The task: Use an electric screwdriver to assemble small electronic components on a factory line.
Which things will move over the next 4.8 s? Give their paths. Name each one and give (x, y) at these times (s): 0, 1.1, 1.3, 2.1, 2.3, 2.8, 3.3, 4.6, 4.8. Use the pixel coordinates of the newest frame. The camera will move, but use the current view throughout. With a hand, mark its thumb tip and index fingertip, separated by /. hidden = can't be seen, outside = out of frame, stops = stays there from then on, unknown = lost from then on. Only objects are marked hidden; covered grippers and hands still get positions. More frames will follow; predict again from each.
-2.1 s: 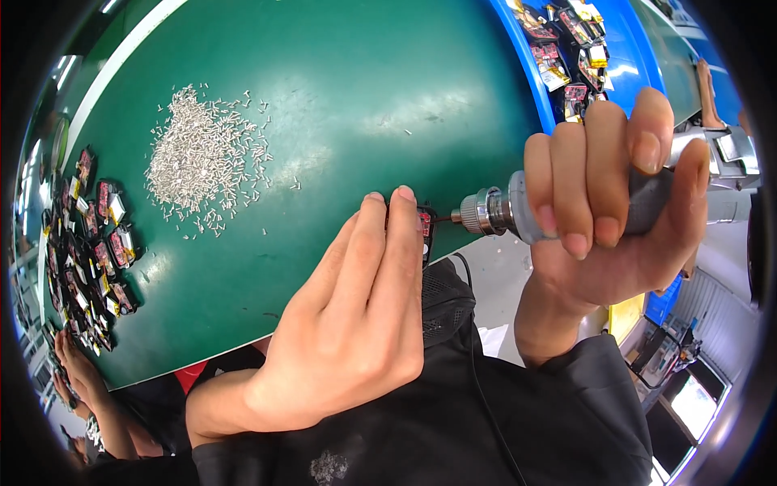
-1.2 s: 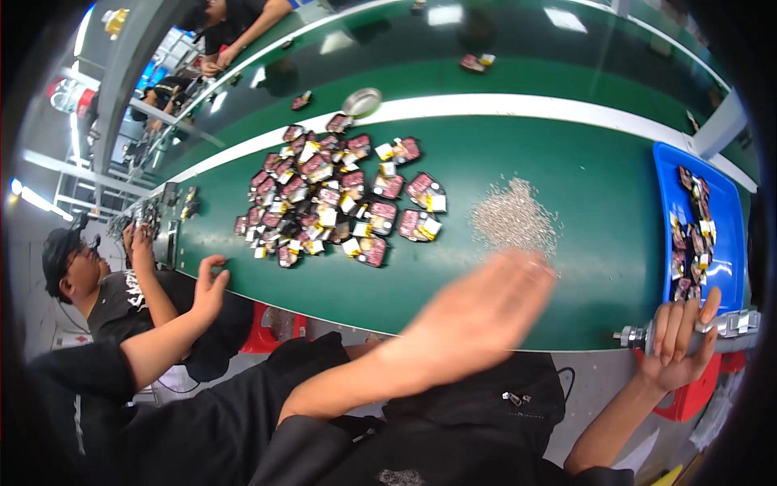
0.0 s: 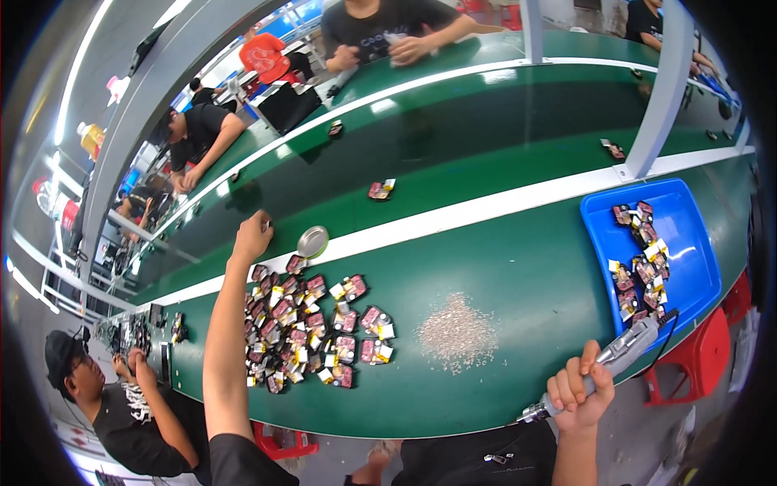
black and red circuit module: (381, 190) (651, 247) hidden hidden hidden hidden hidden hidden hidden
heap of circuit modules: (303, 326) (303, 326) (303, 326) (282, 326) (276, 326) (279, 330) (289, 332) stops
left hand: (268, 229)/(268, 219) (646, 279)/(657, 227) (517, 310)/(518, 259) (331, 319)/(333, 297) (321, 324)/(328, 302) (352, 387)/(350, 352) (268, 303)/(263, 277) (330, 268)/(332, 255) (386, 313)/(387, 282)
right hand: (599, 362)/(589, 368) (601, 368)/(589, 376) (609, 362)/(599, 369) (615, 354)/(607, 361) (613, 353)/(605, 360) (614, 354)/(606, 362) (615, 352)/(607, 360) (611, 360)/(601, 366) (613, 361)/(603, 369)

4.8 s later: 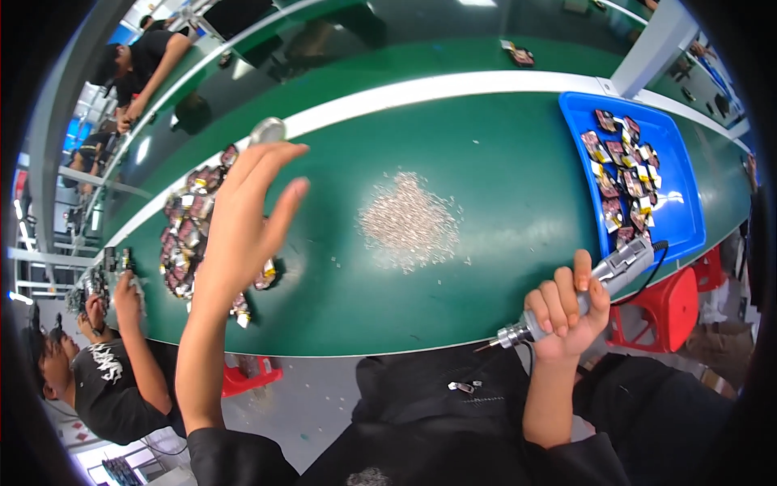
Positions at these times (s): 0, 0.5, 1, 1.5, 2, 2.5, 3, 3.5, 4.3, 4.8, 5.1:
pile of small silver screws: (409, 222) (409, 222) (415, 224) (428, 210) (399, 209) (418, 211) (393, 202) (401, 212) (396, 214) (402, 217) (388, 223)
left hand: (304, 196)/(306, 159) outside (418, 278)/(406, 196) (434, 254)/(426, 174) (459, 312)/(453, 220) (405, 245)/(400, 167) (446, 257)/(451, 179) (357, 146)/(364, 160) (381, 280)/(376, 205) (383, 263)/(379, 186) (289, 245)/(275, 177)

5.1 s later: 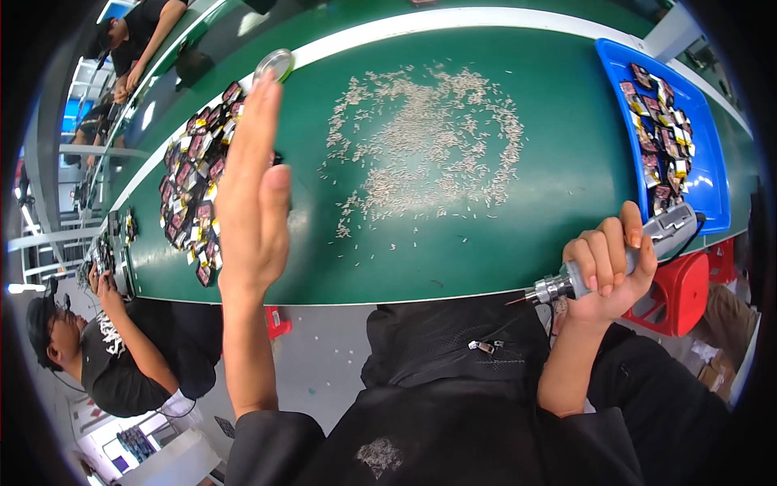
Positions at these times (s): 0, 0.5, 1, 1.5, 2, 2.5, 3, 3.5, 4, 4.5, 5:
grey electric screwdriver: (617, 258) (617, 258) (619, 257) (620, 256) (621, 259) (620, 259) (616, 252) (624, 267) (616, 292) (600, 303) (613, 282)
pile of small silver screws: (421, 142) (423, 140) (425, 140) (435, 137) (446, 134) (422, 146) stops
left hand: (302, 165)/(287, 91) (391, 257)/(381, 180) (404, 259)/(397, 175) unknown

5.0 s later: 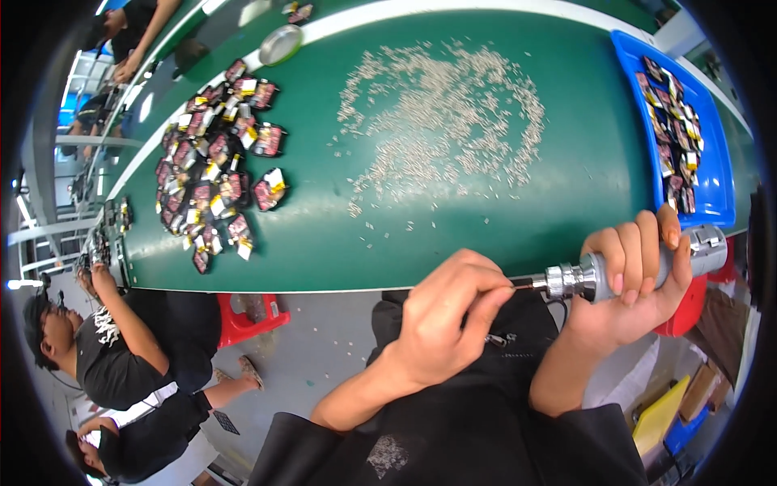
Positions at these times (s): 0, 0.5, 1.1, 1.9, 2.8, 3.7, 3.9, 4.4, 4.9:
grey electric screwdriver: (637, 265) (630, 232) (625, 228) (629, 297) (590, 304) (640, 252) (635, 248) (634, 248) (665, 243)
black and red circuit module: (299, 13) (299, 13) outside (518, 247) (534, 259) (533, 262) (531, 262) (532, 266) (538, 273)
left hand: (502, 285)/(498, 282) (325, 69)/(314, 57) (291, 11)/outside (476, 267)/(506, 239) (489, 294)/(510, 252) (493, 280)/(513, 253) (488, 282)/(511, 252) (494, 290)/(508, 254) (506, 301)/(525, 250)
right hand: (689, 239)/(675, 243) (658, 205)/(649, 210) (643, 201)/(629, 209) (661, 279)/(650, 283) (582, 302)/(562, 306) (718, 243)/(683, 242) (713, 239)/(675, 243) (688, 239)/(652, 246) (674, 258)/(664, 251)

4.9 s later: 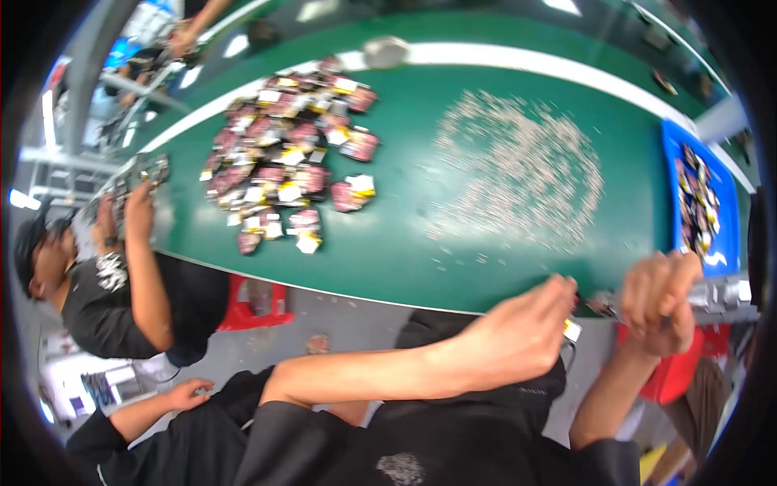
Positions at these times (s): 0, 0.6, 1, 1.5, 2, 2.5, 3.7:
grey electric screwdriver: (674, 298) (648, 300) (649, 301) (647, 298) (649, 340) (647, 350) (656, 299)
black and red circuit module: (665, 83) (665, 83) (665, 83) (665, 83) hidden hidden (630, 56)
left hand: (540, 335)/(564, 294) (235, 138)/(229, 123) (406, 179)/(415, 162) (424, 219)/(423, 223) (530, 339)/(534, 345) (530, 342)/(525, 343) (609, 74)/(597, 48)
right hand: (679, 308)/(672, 304) (666, 282)/(654, 285) (669, 285)/(655, 290) (667, 284)/(655, 290) (707, 324)/(695, 326) (703, 341)/(689, 339) (662, 290)/(649, 294)

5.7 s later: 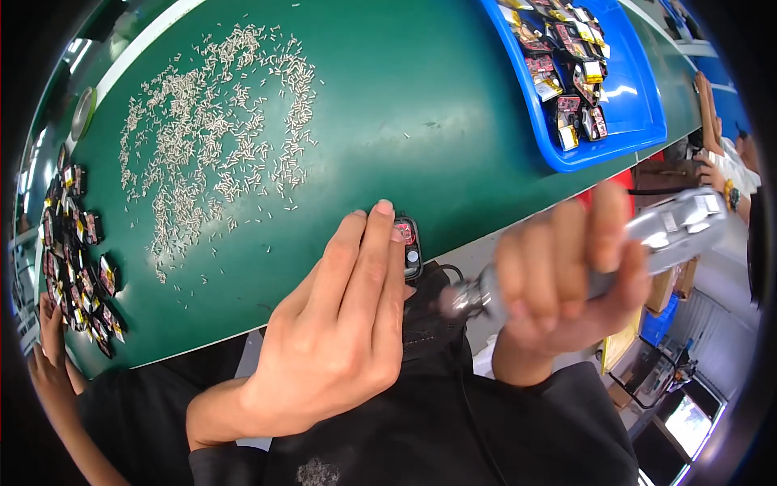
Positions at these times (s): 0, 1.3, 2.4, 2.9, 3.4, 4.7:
grey electric screwdriver: (583, 264) (562, 214) (502, 207) (501, 209) (503, 212) (475, 291)
black and red circuit module: (408, 243) (407, 227) hidden hidden hidden hidden
left hand: (368, 287)/(374, 241) (385, 285)/(388, 239) (135, 217)/(132, 200) (137, 209)/(129, 204) (177, 267)/(171, 271) (283, 320)/(297, 317)
right hand: (630, 239)/(589, 257) (615, 246)/(584, 227) (527, 173)/(505, 188) (524, 176)/(502, 189) (534, 164)/(510, 186) (641, 238)/(591, 270)

